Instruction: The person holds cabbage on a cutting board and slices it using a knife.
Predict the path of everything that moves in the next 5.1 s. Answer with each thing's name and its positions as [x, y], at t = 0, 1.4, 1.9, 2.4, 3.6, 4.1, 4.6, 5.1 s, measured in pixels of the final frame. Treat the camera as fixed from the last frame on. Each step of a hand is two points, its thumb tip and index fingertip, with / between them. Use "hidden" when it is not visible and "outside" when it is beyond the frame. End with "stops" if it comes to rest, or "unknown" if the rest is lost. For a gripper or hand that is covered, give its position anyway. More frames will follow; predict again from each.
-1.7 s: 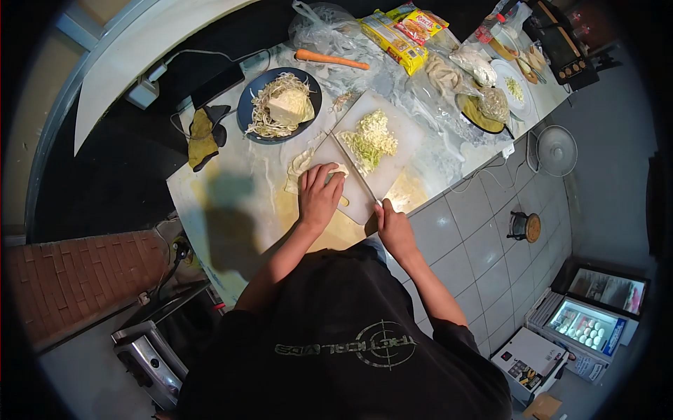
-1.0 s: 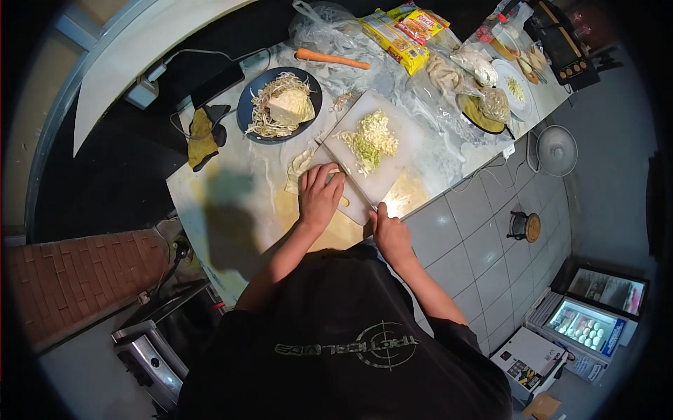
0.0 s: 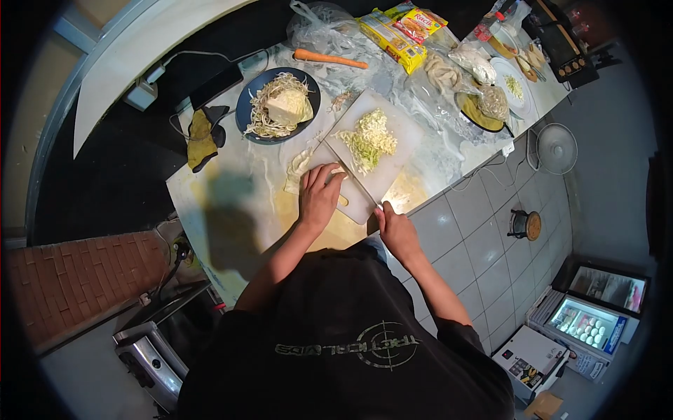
left hand: [339, 181]/[343, 173] [339, 181]/[338, 176] [339, 180]/[338, 175] [338, 180]/[338, 175] [346, 166]/[343, 163] stops

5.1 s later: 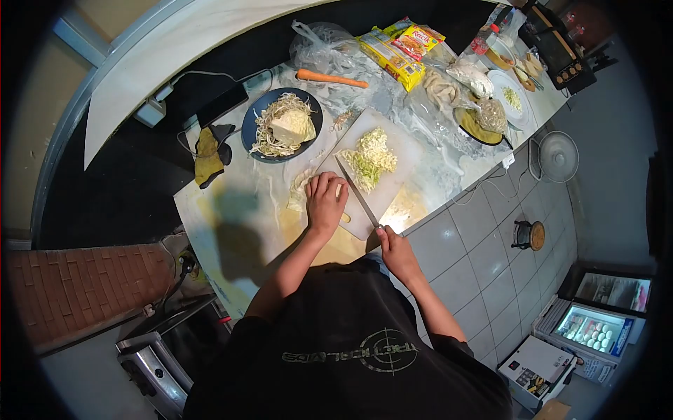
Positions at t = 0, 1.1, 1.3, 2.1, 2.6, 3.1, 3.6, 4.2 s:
kitchen knife: [362, 199] [362, 198] [362, 197] [360, 196] [356, 190] [356, 187] [360, 196] [354, 186]
right hand: [378, 227]/[384, 234] [379, 225]/[385, 234] [378, 224]/[386, 231] [378, 222]/[384, 229] [373, 216]/[383, 218] [375, 212]/[386, 212] [377, 221]/[386, 225] [375, 213]/[386, 214]

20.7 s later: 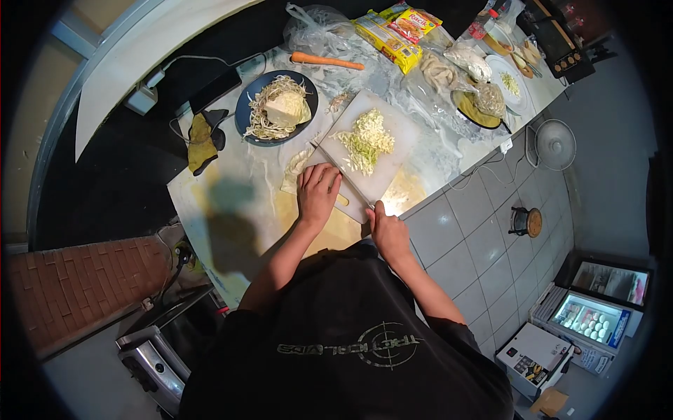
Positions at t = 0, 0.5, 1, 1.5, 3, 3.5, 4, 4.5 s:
kitchen knife: [350, 183] [353, 184] [366, 190] [361, 190] [361, 181] [354, 180] [361, 183] [356, 180]
right hand: [367, 209]/[379, 211] [373, 211]/[385, 214] [385, 218]/[392, 225] [378, 215]/[385, 222] [379, 207]/[386, 214] [372, 205]/[382, 210] [379, 210]/[387, 219] [374, 205]/[383, 211]

